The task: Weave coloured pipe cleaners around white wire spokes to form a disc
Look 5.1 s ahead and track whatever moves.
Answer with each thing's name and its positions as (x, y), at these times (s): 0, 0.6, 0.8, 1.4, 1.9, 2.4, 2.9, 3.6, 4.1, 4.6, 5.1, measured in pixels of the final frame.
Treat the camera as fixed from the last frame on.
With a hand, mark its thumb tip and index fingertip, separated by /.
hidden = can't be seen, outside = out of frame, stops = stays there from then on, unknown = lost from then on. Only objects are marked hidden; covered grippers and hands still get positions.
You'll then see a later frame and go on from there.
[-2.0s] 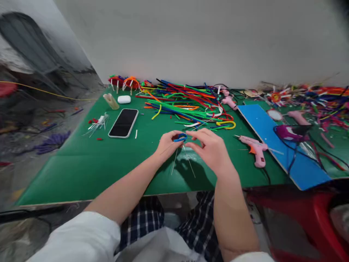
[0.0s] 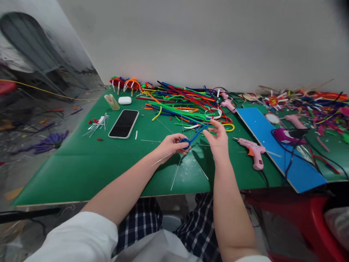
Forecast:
blue pipe cleaner disc with white wire spokes: (185, 143) (183, 139) (182, 138) (180, 136) (184, 133) (184, 136) stops
left hand: (189, 144)/(187, 141) (186, 140)/(185, 137) (185, 138)/(183, 136) (183, 135)/(180, 133) (185, 139)/(184, 131) (185, 138)/(185, 133) (185, 137)/(182, 136) (186, 139)/(184, 136) (187, 139)/(185, 137) (185, 137)/(184, 134) (186, 139)/(186, 134)
right hand: (207, 131)/(211, 121) (190, 139)/(187, 139) (190, 139)/(187, 140) (184, 140)/(184, 138) (190, 135)/(190, 132) (189, 137)/(188, 135) (185, 139)/(185, 137) (189, 138)/(187, 137) (190, 137)/(188, 139) (187, 140)/(184, 138) (189, 137)/(187, 138)

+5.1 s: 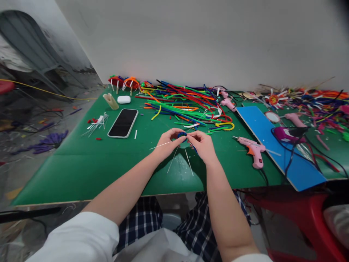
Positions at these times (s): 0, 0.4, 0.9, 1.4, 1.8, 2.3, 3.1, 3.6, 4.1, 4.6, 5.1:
left hand: (186, 138)/(185, 133) (182, 136)/(188, 133) (187, 142)/(185, 139) (183, 136)/(180, 133) (183, 136)/(180, 133) (185, 138)/(182, 136) (186, 139)/(184, 136) (188, 141)/(185, 139) (188, 141)/(187, 139) (188, 141)/(184, 139) (188, 143)/(183, 140)
right hand: (189, 136)/(187, 137) (192, 137)/(191, 137) (188, 141)/(187, 141) (202, 131)/(191, 134) (192, 137)/(188, 133) (190, 137)/(187, 136) (190, 138)/(187, 137) stops

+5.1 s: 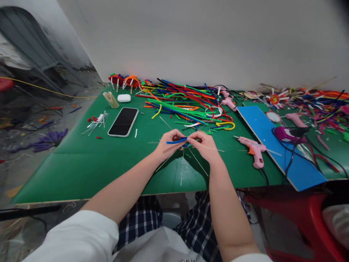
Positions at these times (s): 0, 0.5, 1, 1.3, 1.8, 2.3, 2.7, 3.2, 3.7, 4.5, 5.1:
blue pipe cleaner disc with white wire spokes: (184, 141) (184, 142) (184, 146) (185, 145) (186, 146) (187, 152) (188, 157) (188, 154) (188, 153) (188, 152) (188, 148)
left hand: (189, 142)/(184, 139) (190, 140)/(185, 139) (191, 145)/(186, 144) (191, 144)/(186, 142) (191, 144)/(186, 143) (191, 153)/(188, 150) (192, 157)/(189, 154) (191, 154)/(189, 152) (192, 153)/(189, 150) (192, 152)/(190, 150) (191, 148)/(188, 146)
right hand: (189, 139)/(188, 140) (193, 136)/(192, 132) (187, 147)/(187, 145) (188, 142)/(190, 141) (191, 141)/(194, 137) (194, 143)/(195, 144) (189, 152)/(192, 152) (191, 149)/(194, 150) (192, 148)/(193, 147) (194, 149)/(195, 145) (192, 139)/(195, 141)

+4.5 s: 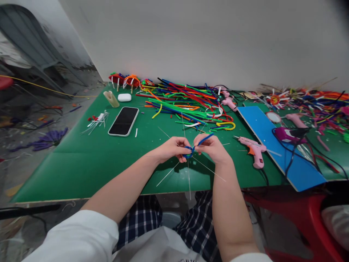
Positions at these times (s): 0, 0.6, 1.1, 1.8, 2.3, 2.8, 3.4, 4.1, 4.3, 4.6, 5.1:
blue pipe cleaner disc with white wire spokes: (188, 152) (188, 148) (187, 145) (185, 139) (182, 136) (183, 137) (190, 135) (183, 138) stops
left hand: (192, 151)/(190, 150) (192, 148)/(188, 145) (190, 144)/(187, 142) (186, 137)/(187, 134) (185, 135)/(184, 132) (186, 134)/(184, 132) (184, 134)/(190, 131) (186, 136)/(185, 137) (186, 136)/(185, 134) stops
right hand: (195, 149)/(196, 145) (192, 138)/(195, 141) (194, 136)/(194, 136) (193, 137)/(193, 138) (189, 140)/(189, 137) (188, 137)/(188, 137) (196, 131)/(195, 131) (190, 137)/(188, 135) (190, 136)/(189, 135) (193, 134)/(189, 136) (193, 133)/(191, 137)

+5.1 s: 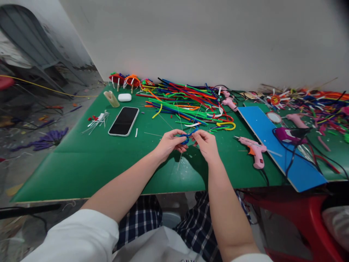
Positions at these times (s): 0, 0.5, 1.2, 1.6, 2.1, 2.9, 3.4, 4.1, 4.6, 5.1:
blue pipe cleaner disc with white wire spokes: (184, 139) (185, 139) (185, 140) (186, 141) (186, 141) (185, 142) (185, 143) (185, 148) (187, 148) (188, 146)
left hand: (188, 138)/(186, 135) (187, 137)/(186, 135) (188, 139)/(186, 136) (189, 139)/(187, 137) (189, 139)/(187, 136) (189, 139)/(185, 138) (190, 141)/(184, 139) (192, 146)/(187, 145) stops
right hand: (193, 133)/(191, 137) (193, 137)/(190, 137) (192, 138)/(190, 138) (192, 139)/(191, 139) (191, 140)/(190, 138) (189, 139)/(189, 139) (189, 139)/(189, 140) (188, 147)/(186, 144) (190, 144)/(189, 144) (193, 139)/(193, 140)

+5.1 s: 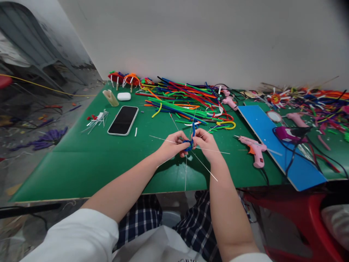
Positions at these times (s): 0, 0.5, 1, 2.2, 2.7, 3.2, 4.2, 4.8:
blue pipe cleaner disc with white wire spokes: (188, 146) (187, 146) (186, 146) (184, 140) (183, 138) (183, 138) (182, 137) (181, 135)
left hand: (192, 144)/(187, 142) (190, 144)/(185, 141) (190, 146)/(187, 143) (187, 139)/(183, 137) (187, 136)/(183, 135) (188, 136)/(185, 135) (186, 135)/(186, 133) (184, 132)/(184, 132)
right hand: (193, 138)/(193, 139) (197, 139)/(196, 135) (193, 141)/(187, 139) (190, 137)/(188, 137) (189, 137)/(188, 137) stops

